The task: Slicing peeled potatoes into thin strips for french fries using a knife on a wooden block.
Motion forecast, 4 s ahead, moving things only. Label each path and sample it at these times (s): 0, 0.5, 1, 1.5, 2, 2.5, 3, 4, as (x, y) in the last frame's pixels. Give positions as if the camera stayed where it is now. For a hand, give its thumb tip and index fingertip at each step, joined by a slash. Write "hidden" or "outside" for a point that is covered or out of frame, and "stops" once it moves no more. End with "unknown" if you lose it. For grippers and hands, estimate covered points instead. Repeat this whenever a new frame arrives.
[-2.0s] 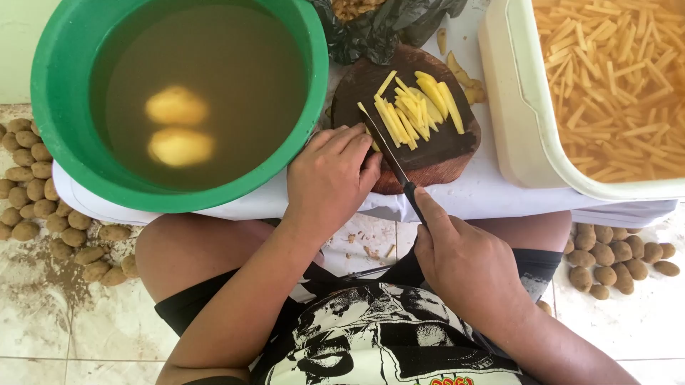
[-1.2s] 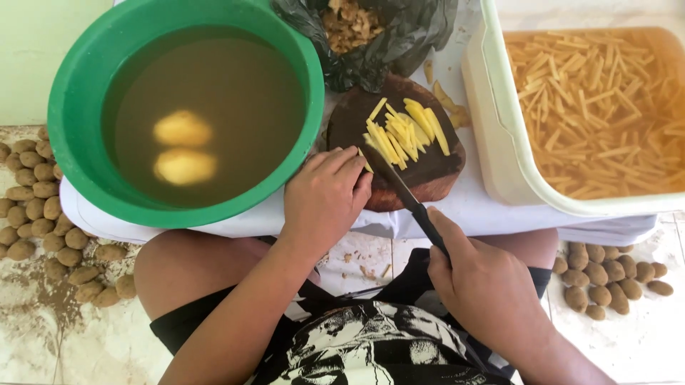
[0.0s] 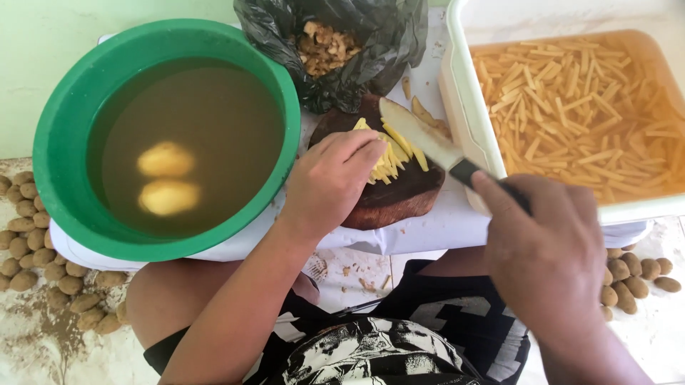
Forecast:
black-handled knife: (447, 156) (465, 81) (471, 88) (470, 91) (472, 91) stops
pile of potato strips: (385, 156) (385, 156) (385, 156) (387, 159) (385, 154) (386, 164) (387, 173) (374, 163)
left hand: (364, 142)/(377, 148) (364, 142)/(381, 136) (366, 156)/(379, 137) (378, 152)/(379, 146) (402, 161)/(377, 133) (394, 157)/(380, 138) (385, 156)/(379, 150) (358, 143)/(375, 146)
right hand: (506, 190)/(478, 175) (525, 129)/(512, 100) (522, 136)/(514, 101) stops

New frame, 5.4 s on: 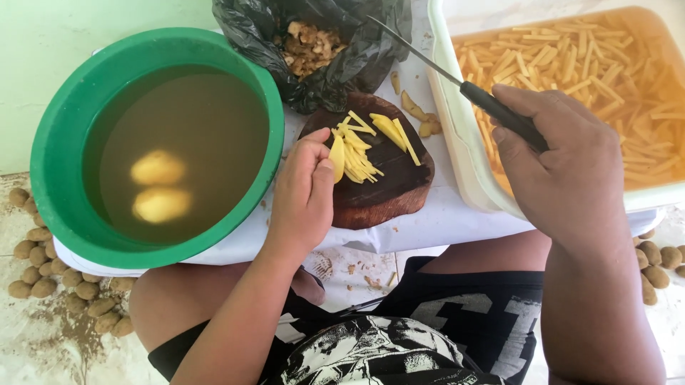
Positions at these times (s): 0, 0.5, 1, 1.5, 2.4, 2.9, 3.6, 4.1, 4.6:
black-handled knife: (456, 82) (458, 82) (456, 82) (453, 83) (455, 81) (459, 78) (377, 195) (371, 198) (370, 198)
pile of potato strips: (356, 153) (368, 152) (368, 145) stops
flat potato slice: (336, 158) (359, 135) (354, 170) (341, 147) (344, 176) (341, 167) stops
left hand: (322, 165)/(330, 168) (350, 148)/(364, 145) (347, 180)/(347, 185) (333, 154)/(340, 157) (329, 179)/(343, 169) (344, 191)/(344, 183) (340, 191)/(342, 171) (343, 194)/(342, 176) outside
right hand: (504, 131)/(498, 93) (506, 130)/(490, 98) (501, 131)/(488, 100) (501, 131)/(490, 96) (503, 131)/(488, 98) (503, 128)/(495, 96) (398, 246)/(392, 213) stops

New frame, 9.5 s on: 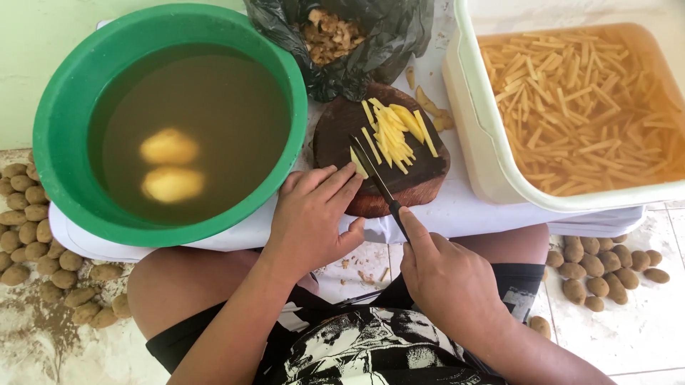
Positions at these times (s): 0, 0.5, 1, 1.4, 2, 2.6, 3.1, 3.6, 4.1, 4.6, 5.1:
black-handled knife: (386, 194) (383, 197) (387, 197) (391, 191) (405, 191) (556, 67) (525, 68) (528, 69) (524, 68) (519, 70) (395, 185)
flat potato slice: hidden hidden hidden hidden (403, 118) hidden hidden hidden hidden (354, 167) (355, 162)
left hand: (361, 218)/(361, 176) (360, 217)/(360, 178) (361, 217)/(359, 175) (363, 221)/(359, 176) (374, 216)/(365, 172) (392, 134)/(400, 129) (392, 116)/(407, 130) (400, 119)/(408, 134) (358, 144)/(365, 159) (335, 172)/(348, 175) (356, 183)/(349, 164)
right hand: (411, 247)/(406, 212) (413, 249)/(402, 213) (410, 251)/(411, 211) (422, 245)/(413, 208) (430, 245)/(428, 208) (565, 143)/(575, 97) (553, 129)/(547, 85) (557, 130)/(550, 84) (554, 132)/(547, 85) (550, 134)/(547, 89) (426, 235)/(421, 202)

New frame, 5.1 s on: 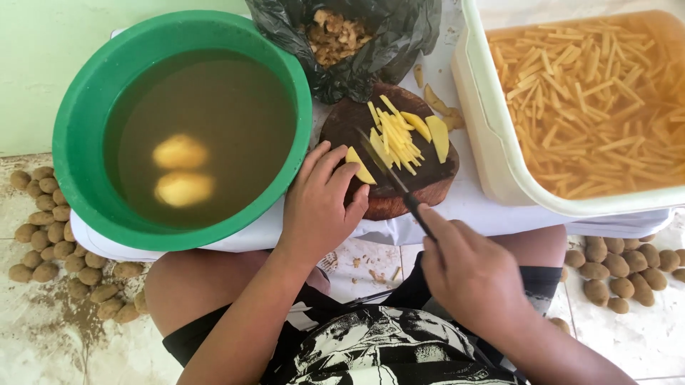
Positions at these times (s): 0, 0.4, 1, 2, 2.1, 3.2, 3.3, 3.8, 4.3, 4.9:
black-handled knife: (400, 188) (396, 190) (390, 193) (390, 193) (389, 194) (389, 195) (388, 195) (388, 195) (388, 195) (403, 199)
right hand: (433, 239)/(428, 206) (424, 235)/(416, 207) (420, 239)/(410, 211) (419, 242)/(411, 214) (417, 242)/(409, 214) (420, 246)/(410, 215) (417, 246)/(408, 215) (420, 244)/(410, 216) (421, 248)/(408, 214) (431, 249)/(425, 213)

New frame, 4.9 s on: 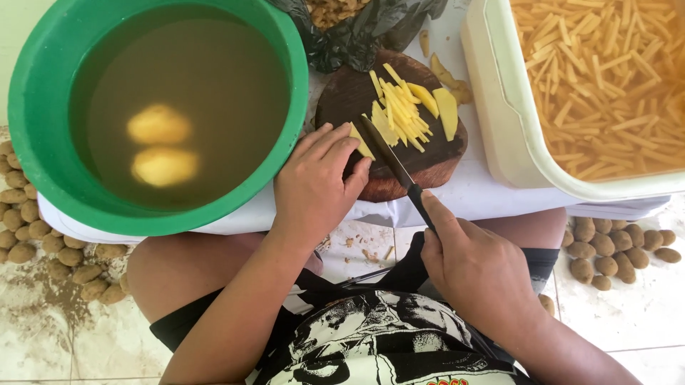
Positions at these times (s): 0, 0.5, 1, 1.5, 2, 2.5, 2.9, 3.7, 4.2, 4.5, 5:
black-handled knife: (405, 179) (390, 177) (398, 174) (387, 174) (388, 176) (400, 180) (460, 155) (587, 15) (578, 20) (579, 17) (648, 94)
half-round potato slice: (446, 112) (446, 112) (446, 112) (446, 112) (446, 112) (446, 112) (446, 112) (446, 112) (453, 128) (481, 108) (371, 153)
left hand: (363, 157)/(354, 144) (360, 159)/(355, 144) (363, 157)/(354, 148) (359, 158)/(354, 146) (353, 158)/(354, 151) (355, 158)/(354, 148) (366, 150)/(370, 141) (421, 87)/(432, 112) (420, 90)/(433, 118) (439, 97)/(453, 109) (374, 156)/(359, 157)
right hand: (433, 232)/(428, 195) (421, 230)/(410, 196) (423, 232)/(426, 189) (418, 229)/(412, 192) (421, 234)/(405, 193) (435, 232)/(428, 193) (491, 216)/(494, 169) (614, 96)/(617, 41) (614, 93)/(611, 45) (617, 93)/(608, 42) (581, 178)/(562, 188)

